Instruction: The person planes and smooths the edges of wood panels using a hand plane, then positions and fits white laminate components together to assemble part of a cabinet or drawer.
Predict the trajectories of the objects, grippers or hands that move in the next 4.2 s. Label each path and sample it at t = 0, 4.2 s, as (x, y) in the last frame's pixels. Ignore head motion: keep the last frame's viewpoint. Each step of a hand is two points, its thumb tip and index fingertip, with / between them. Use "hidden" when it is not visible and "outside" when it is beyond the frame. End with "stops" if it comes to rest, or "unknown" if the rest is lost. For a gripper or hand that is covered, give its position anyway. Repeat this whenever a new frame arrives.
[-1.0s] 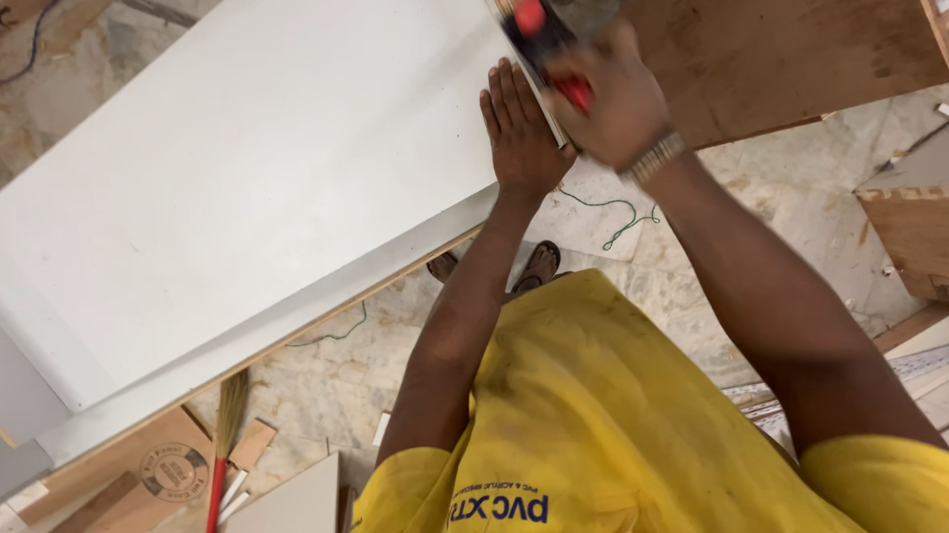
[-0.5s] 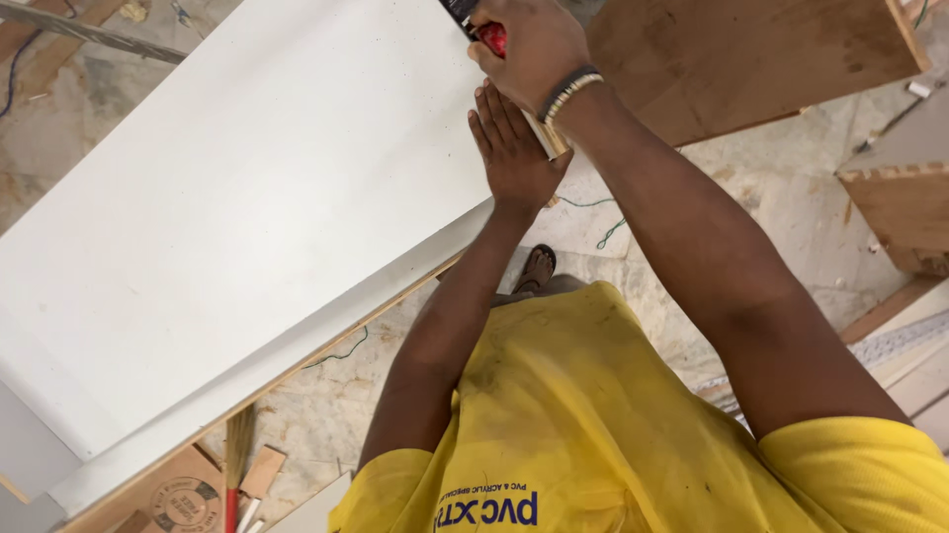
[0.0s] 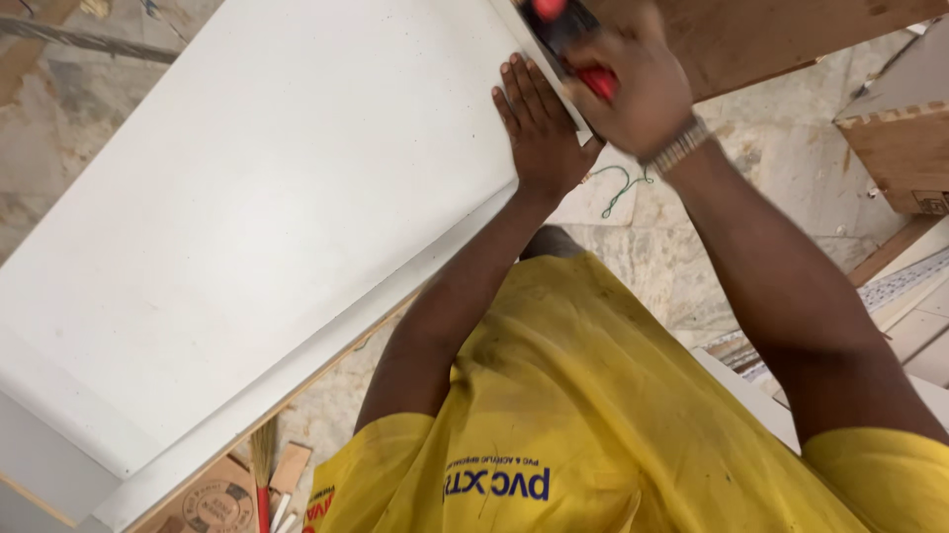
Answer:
metal hand plane with red handles: (566, 36) (531, 17)
left hand: (604, 120)/(527, 62) (513, 139)/(518, 81)
right hand: (573, 94)/(583, 61) (535, 54)/(534, 11)

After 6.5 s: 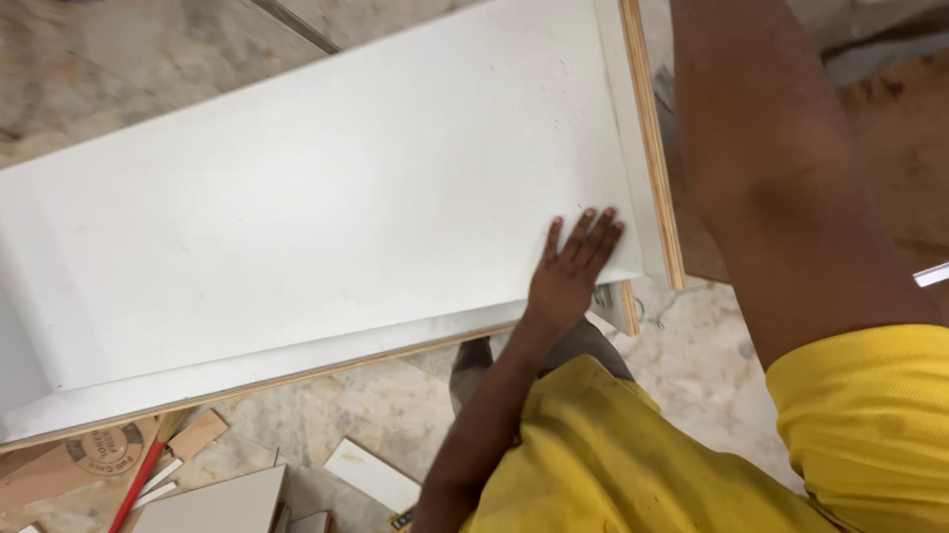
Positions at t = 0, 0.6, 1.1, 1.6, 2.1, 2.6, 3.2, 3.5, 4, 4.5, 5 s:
metal hand plane with red handles: hidden (752, 235) (681, 228) (692, 237) (663, 251) (639, 216) (662, 147) (645, 179) (642, 154) (617, 72) outside
left hand: (580, 257)/(619, 216) (641, 257)/(622, 186) (715, 198)/(684, 176) (655, 271)/(644, 229) unknown
right hand: (648, 28)/(667, 5) (805, 238)/(744, 225) (705, 231)/(663, 218) (715, 240)/(672, 229) (692, 246)/(649, 246) (659, 193)/(628, 203) (669, 114)/(625, 113) (657, 139)/(618, 142) (654, 87)/(616, 97) (637, 52)/(604, 58) outside

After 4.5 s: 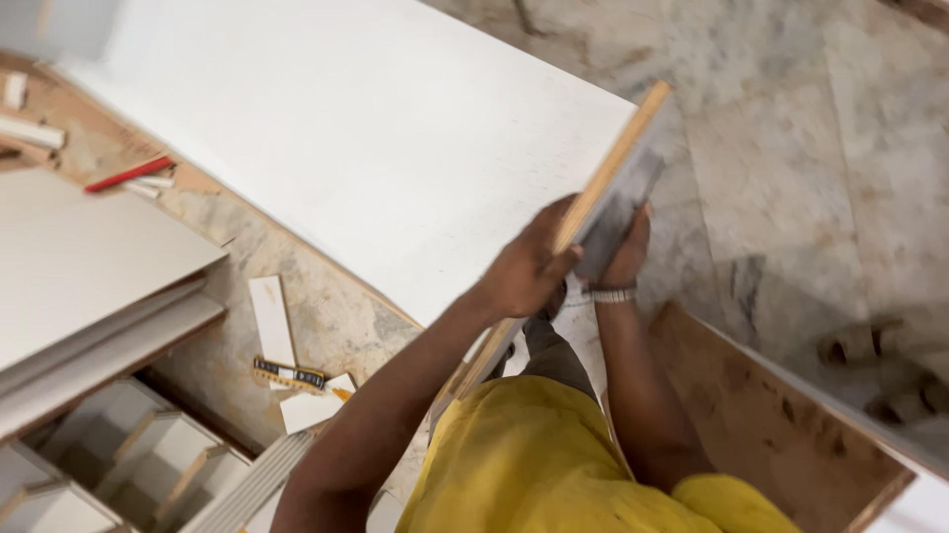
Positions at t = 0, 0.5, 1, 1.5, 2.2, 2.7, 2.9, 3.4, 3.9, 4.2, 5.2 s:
metal hand plane with red handles: (620, 216) (727, 135) (754, 150) (554, 123) (551, 99) stops
left hand: (579, 248)/(572, 194) (579, 248)/(573, 194) (585, 252)/(580, 206) (591, 239)/(554, 239) (560, 240)/(553, 228) (503, 265)/(466, 265) (422, 338)/(398, 348) (454, 378)/(436, 363) (476, 382)/(443, 379) (479, 377)/(455, 383) (450, 328)/(469, 327)
right hand: (646, 216)/(621, 197) (772, 123)/(734, 94) (776, 145)/(751, 103) (559, 146)/(539, 109) (553, 105)/(538, 82) (546, 102)/(521, 82) (547, 105)/(524, 90) (548, 102)/(527, 84) stops

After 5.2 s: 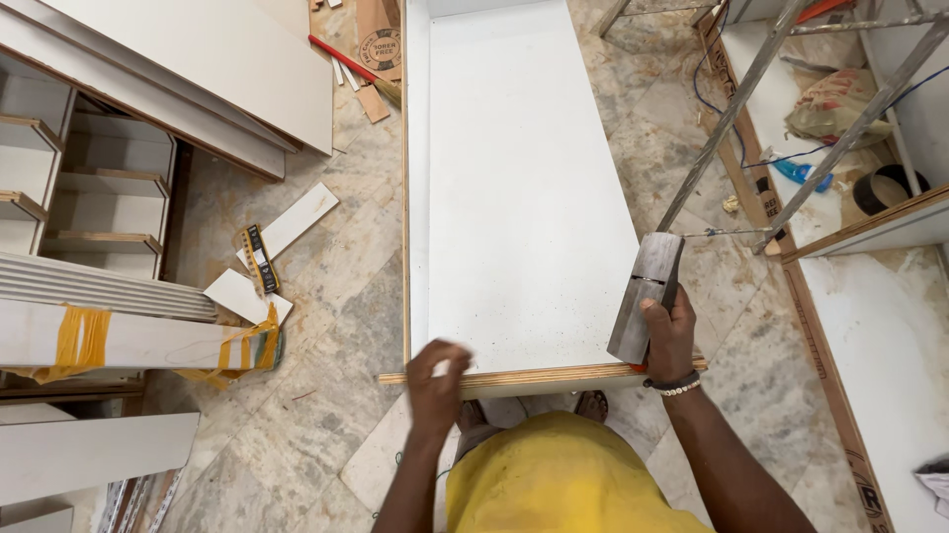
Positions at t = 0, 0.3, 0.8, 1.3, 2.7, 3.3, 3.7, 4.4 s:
left hand: (463, 346)/(470, 359) (567, 373)/(545, 344) (560, 361)/(545, 351) (564, 374)/(544, 349) (401, 354)/(416, 324) (460, 376)/(428, 331) (532, 430)/(609, 390) outside/(730, 526)

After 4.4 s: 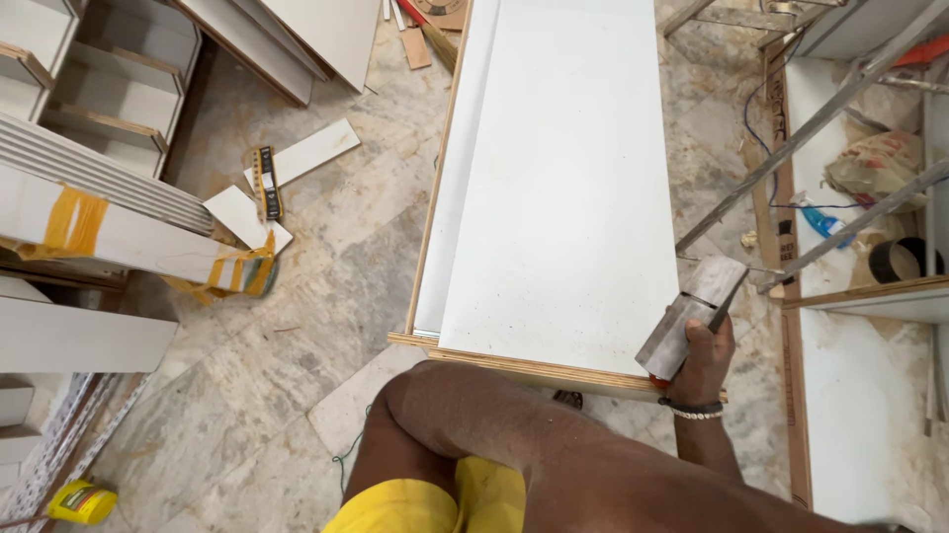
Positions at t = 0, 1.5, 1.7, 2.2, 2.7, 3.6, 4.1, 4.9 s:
left hand: outside (594, 381)/(576, 375) (536, 373)/(526, 369) (447, 342)/(443, 327) (467, 369)/(434, 333) (440, 376)/(425, 359) (426, 367)/(426, 362) (447, 366)/(458, 375)
right hand: (693, 321)/(693, 298) (692, 321)/(691, 301) (692, 322)/(691, 302) (689, 319)/(687, 298) (692, 320)/(691, 298) (690, 319)/(691, 296) (696, 321)/(698, 295) (710, 325)/(720, 299)

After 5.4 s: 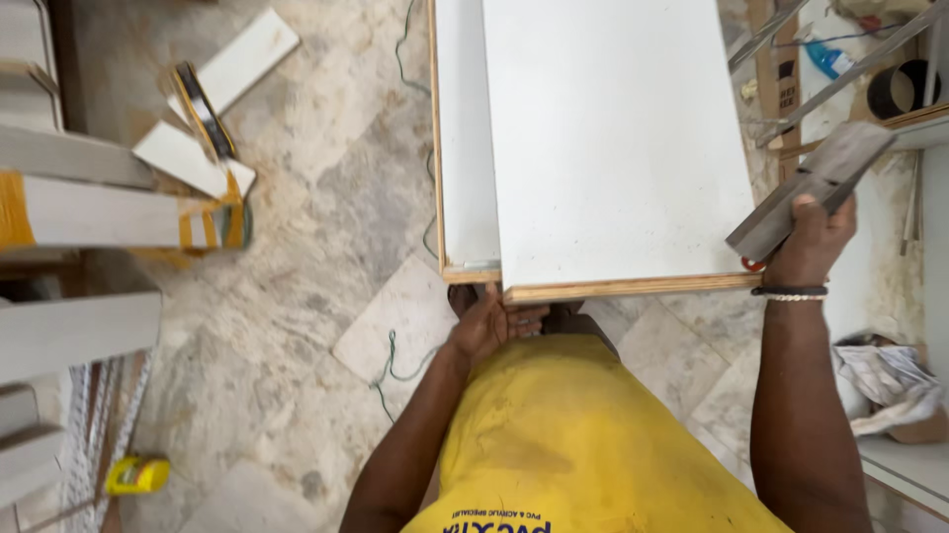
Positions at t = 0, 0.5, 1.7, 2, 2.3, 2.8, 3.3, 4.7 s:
metal hand plane with red handles: (810, 191) (793, 193) (815, 293) (821, 301) (815, 301) (807, 292) (836, 277) (865, 259)
left hand: (490, 282)/(530, 282) (490, 300)/(565, 288) (742, 294)/(748, 295) (832, 369)/(797, 340) (813, 293)/(779, 272) (809, 298)/(770, 275) (804, 300)/(765, 277) (844, 279)/(780, 280)
right hand: (803, 203)/(816, 168) (798, 199)/(794, 173) (847, 295)/(807, 275) (857, 303)/(810, 285) (849, 299)/(810, 299) (830, 302)/(803, 291) (847, 291)/(833, 270) (895, 265)/(847, 247)

